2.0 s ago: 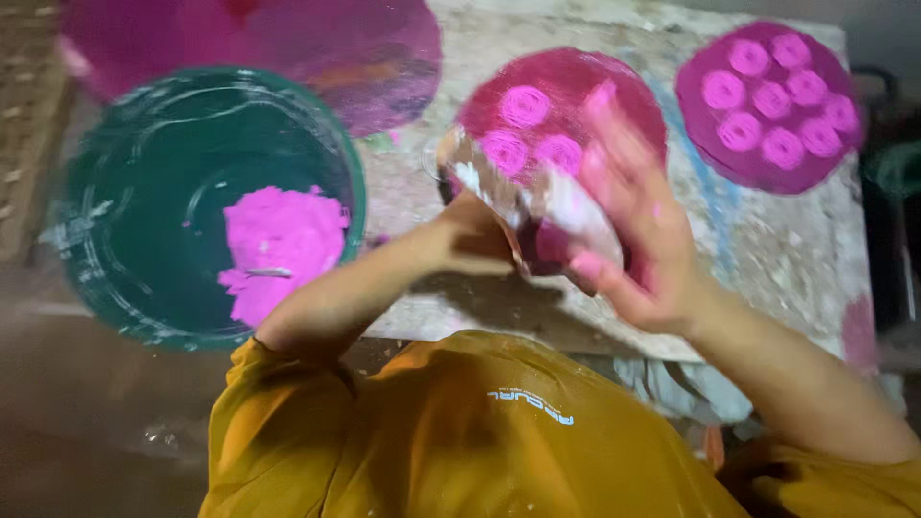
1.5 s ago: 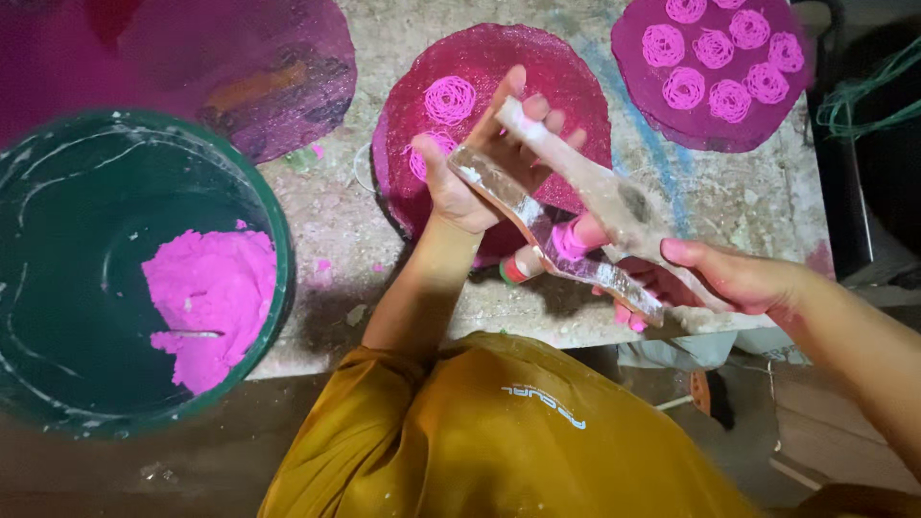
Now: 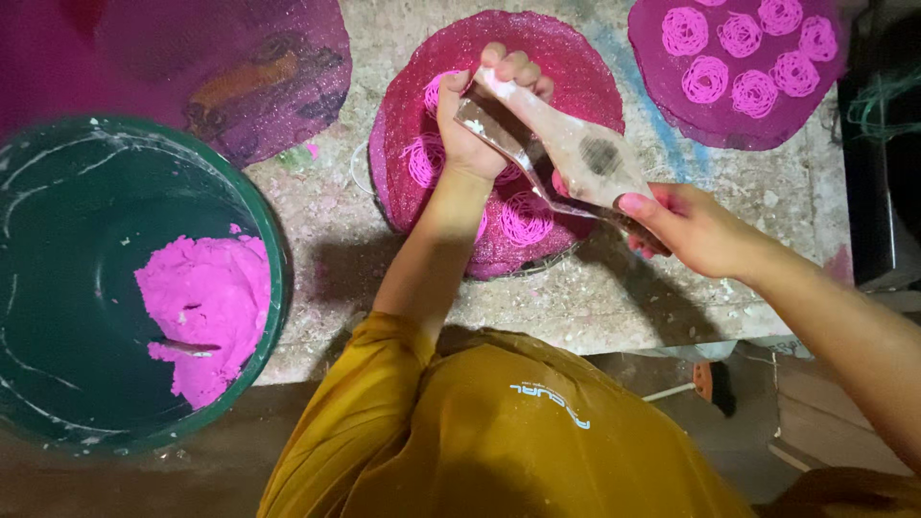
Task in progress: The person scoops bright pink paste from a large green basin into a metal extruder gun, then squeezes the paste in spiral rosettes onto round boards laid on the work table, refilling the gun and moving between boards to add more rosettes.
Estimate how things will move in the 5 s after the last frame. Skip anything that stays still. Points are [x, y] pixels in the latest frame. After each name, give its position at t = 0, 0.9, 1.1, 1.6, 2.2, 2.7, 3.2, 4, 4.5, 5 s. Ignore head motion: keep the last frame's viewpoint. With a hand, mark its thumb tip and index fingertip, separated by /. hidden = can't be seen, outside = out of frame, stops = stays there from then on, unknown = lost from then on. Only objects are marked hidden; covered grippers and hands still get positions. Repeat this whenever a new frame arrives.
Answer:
metal extruder press: [576, 161] [609, 214] [633, 165] [629, 149] [637, 139] [653, 118] [589, 87] [600, 68] [590, 62] [542, 74]
left hand: [471, 68]/[494, 70] [477, 88]/[561, 67] [513, 39]/[542, 65] [515, 31]/[534, 62] [551, 53]/[592, 63] [551, 116]/[556, 100] outside/[486, 11] outside/[500, 6] [521, 37]/[564, 71] outside
right hand: [629, 199]/[630, 230] [671, 229]/[634, 265] [692, 193]/[677, 241] [678, 180]/[676, 212] [684, 172]/[679, 202] [690, 158]/[679, 179] [633, 114]/[640, 156] [651, 90]/[660, 116] [644, 90]/[659, 121] [602, 80]/[596, 128]

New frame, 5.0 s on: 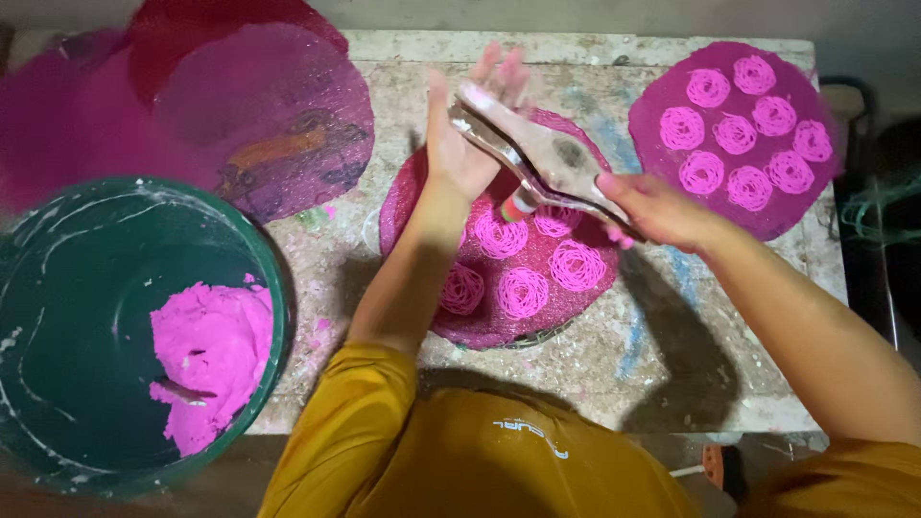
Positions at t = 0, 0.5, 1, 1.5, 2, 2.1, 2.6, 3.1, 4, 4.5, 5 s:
metal extruder press: [550, 165] [539, 146] [550, 129] [553, 114] [644, 87] [663, 87] [335, 444] [103, 460] [52, 373] [42, 371] [66, 369]
flat metal spatula: [184, 390] [184, 390] [184, 390] [184, 390] [184, 390] [184, 390] hidden hidden hidden [240, 317] [212, 283]
left hand: [432, 86]/[487, 68] [424, 88]/[457, 107] [442, 74]/[467, 90] [499, 99]/[539, 124] [506, 160]/[529, 120] [502, 162]/[520, 128] [433, 473]/[459, 424] [76, 486]/[119, 441] [84, 356]/outside [75, 356]/outside [126, 351]/[39, 313]
right hand: [605, 175]/[600, 214] [583, 155]/[593, 172] [592, 139]/[610, 158] [600, 130]/[614, 149] [684, 130]/[672, 163] [697, 137]/[678, 166] [478, 458]/[496, 346] [262, 486]/[288, 419] [226, 285]/[238, 277] [245, 339]/[228, 332] [216, 277]/[221, 273]

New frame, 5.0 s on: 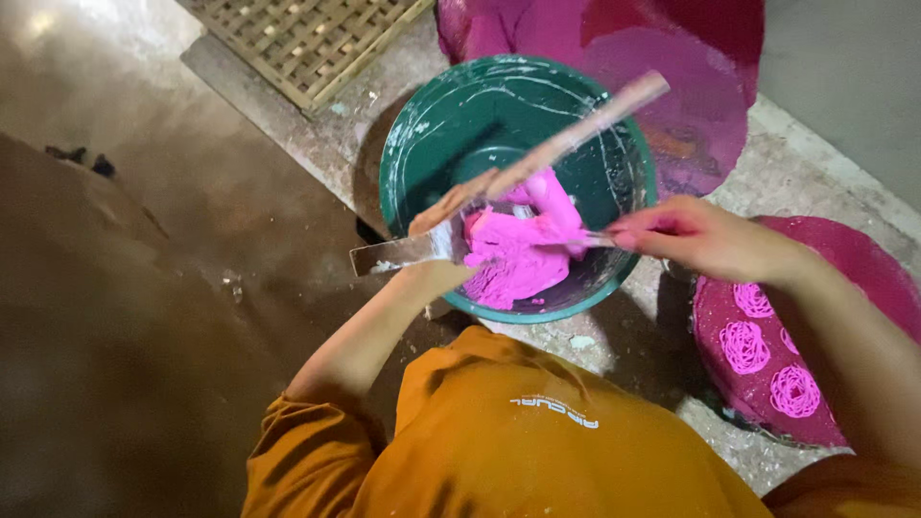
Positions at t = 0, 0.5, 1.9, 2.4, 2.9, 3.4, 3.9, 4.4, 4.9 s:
metal extruder press: [468, 223] [481, 199] [473, 194] [450, 165] [386, 113] [677, 311] [758, 418] outside outside
round red mesh mat with pink rosettes: [806, 331] [806, 331] [806, 331] [806, 331] [806, 331] [806, 331] [806, 331] [749, 343] [734, 329]
flat metal spatula: [583, 239] [534, 225] [531, 216] [541, 199] [488, 219] [483, 276] stops
left hand: [505, 240]/[497, 179] [496, 227]/[491, 184] [482, 222]/[489, 167] [472, 186]/[455, 125] [408, 150]/[401, 140] [606, 345]/[630, 294] [714, 449]/[731, 423] [910, 286]/outside [757, 236]/[745, 235]
right hand: [623, 245]/[605, 240] [618, 253]/[593, 229] [621, 244]/[603, 221] [610, 228]/[595, 212] [530, 250]/[517, 223] [866, 330]/[888, 193] [796, 501]/[908, 443] outside outside

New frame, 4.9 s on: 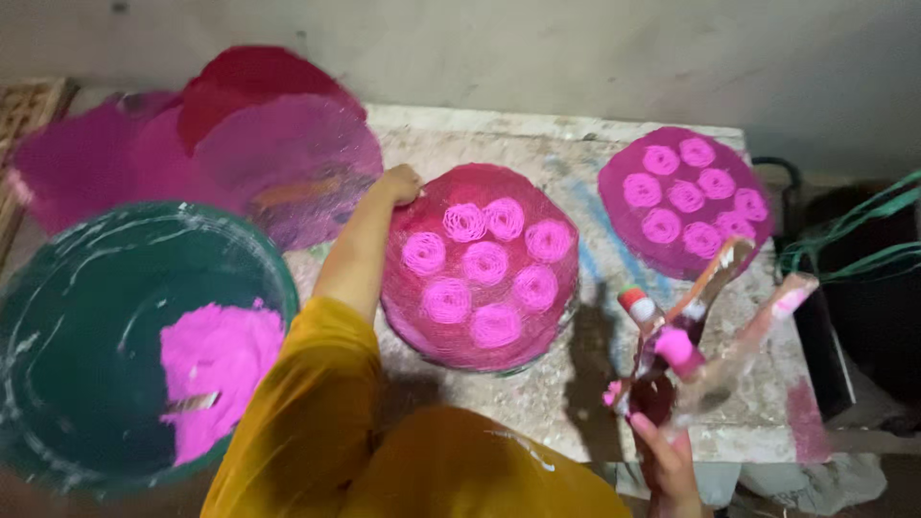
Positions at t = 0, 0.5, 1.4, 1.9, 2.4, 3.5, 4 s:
metal extruder press: [688, 355] [549, 296] [636, 342] [571, 352] [511, 327] [502, 304] [507, 287]
round red mesh mat with pink rosettes: [482, 266] [487, 264] [506, 270] [484, 294] stops
left hand: [433, 194]/[428, 198] [449, 328]/[447, 316] [439, 315]/[437, 291] [419, 295]/[434, 264] [411, 261]/[430, 251] [411, 227]/[436, 233] [438, 304]/[450, 285]
right hand: [636, 420]/[640, 378] [544, 378]/[537, 336] [623, 421]/[615, 370] [611, 422]/[571, 386] [563, 348]/[560, 377] [539, 330]/[549, 355] [543, 321]/[543, 328]

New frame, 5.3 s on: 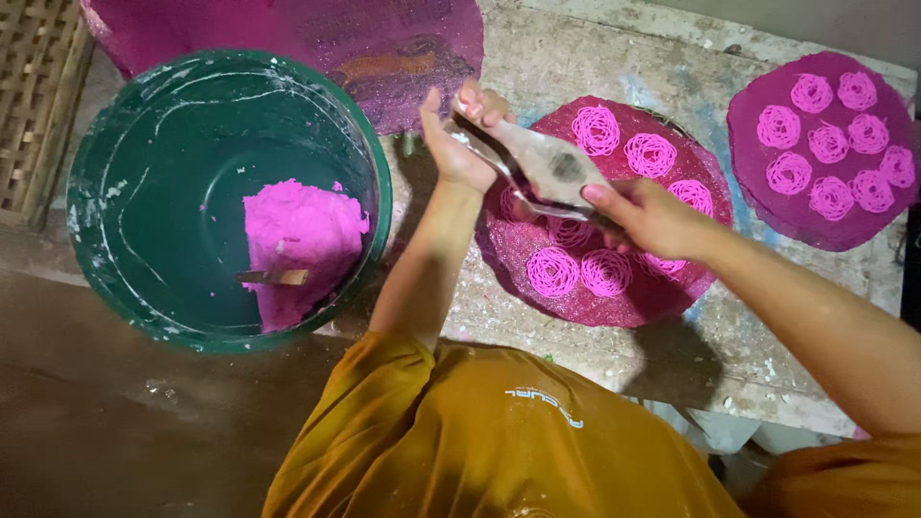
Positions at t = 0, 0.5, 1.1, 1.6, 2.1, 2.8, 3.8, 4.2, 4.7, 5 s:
metal extruder press: [550, 170] [561, 149] [658, 141] [754, 346] [691, 332] hidden [708, 355] stops
round red mesh mat with pink rosettes: [604, 211] [604, 211] [604, 211] [604, 211] [604, 211] [604, 211] [604, 211] [603, 219] [588, 212] [578, 213]
left hand: [430, 87]/[463, 108] [497, 122]/[523, 136] [488, 148]/[493, 124] [488, 242]/[495, 230] [485, 216]/[483, 205] [470, 208]/[474, 198] [421, 243]/[429, 238] [480, 249]/[486, 227] [487, 238]/[475, 219] [487, 230]/[469, 210]
right hand: [588, 189]/[594, 220] [600, 168]/[599, 191] [665, 184]/[646, 187] [725, 376]/[757, 400] [671, 326]/[694, 335] [632, 244]/[633, 241] [350, 253]/[323, 236] [728, 176]/[746, 162] [715, 171]/[729, 167] [712, 167]/[724, 169]

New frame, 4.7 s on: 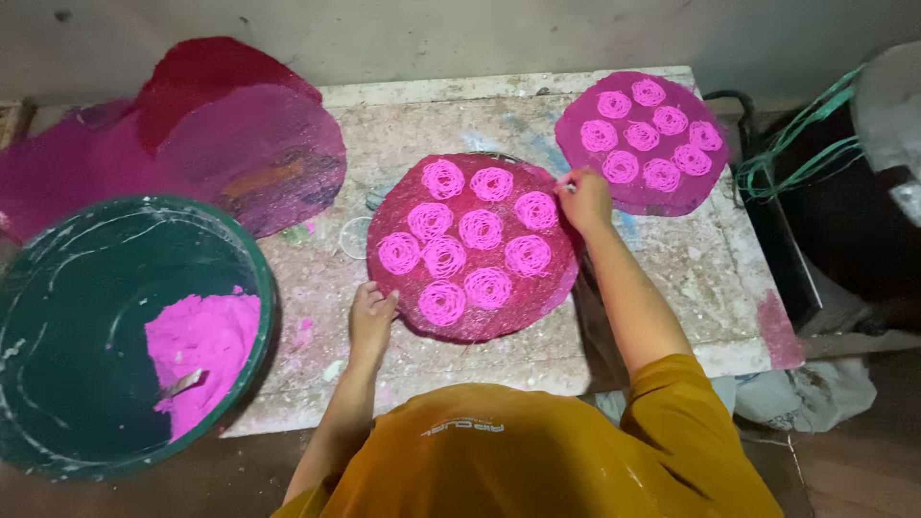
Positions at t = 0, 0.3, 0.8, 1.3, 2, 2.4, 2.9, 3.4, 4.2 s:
metal extruder press: [590, 309] [590, 309] [590, 309] [590, 309] [624, 316] [711, 314] [698, 266] [672, 260] [592, 246]
round red mesh mat with pink rosettes: [475, 245] [466, 248] [622, 224] [683, 234] [649, 224] stops
round purple mesh mat with orange print: [250, 161] [250, 161] [250, 161] [250, 161] [250, 161] [249, 150] [451, 190] [457, 211] [472, 220]
left hand: [396, 293]/[383, 280] [388, 284]/[369, 272] [536, 200]/[521, 175] [594, 214]/[593, 182] [318, 199]/[300, 178] [311, 172]/[302, 165] [482, 252]/[496, 237] [471, 261]/[451, 225] [397, 223]/[389, 219]
right hand: [548, 181]/[557, 175] [549, 180]/[559, 178] [737, 191]/[744, 193] [756, 266]/[775, 251] [642, 365]/[660, 358] [685, 363]/[687, 353] [676, 334]/[682, 314] [658, 330]/[654, 303] [595, 313]/[586, 281]

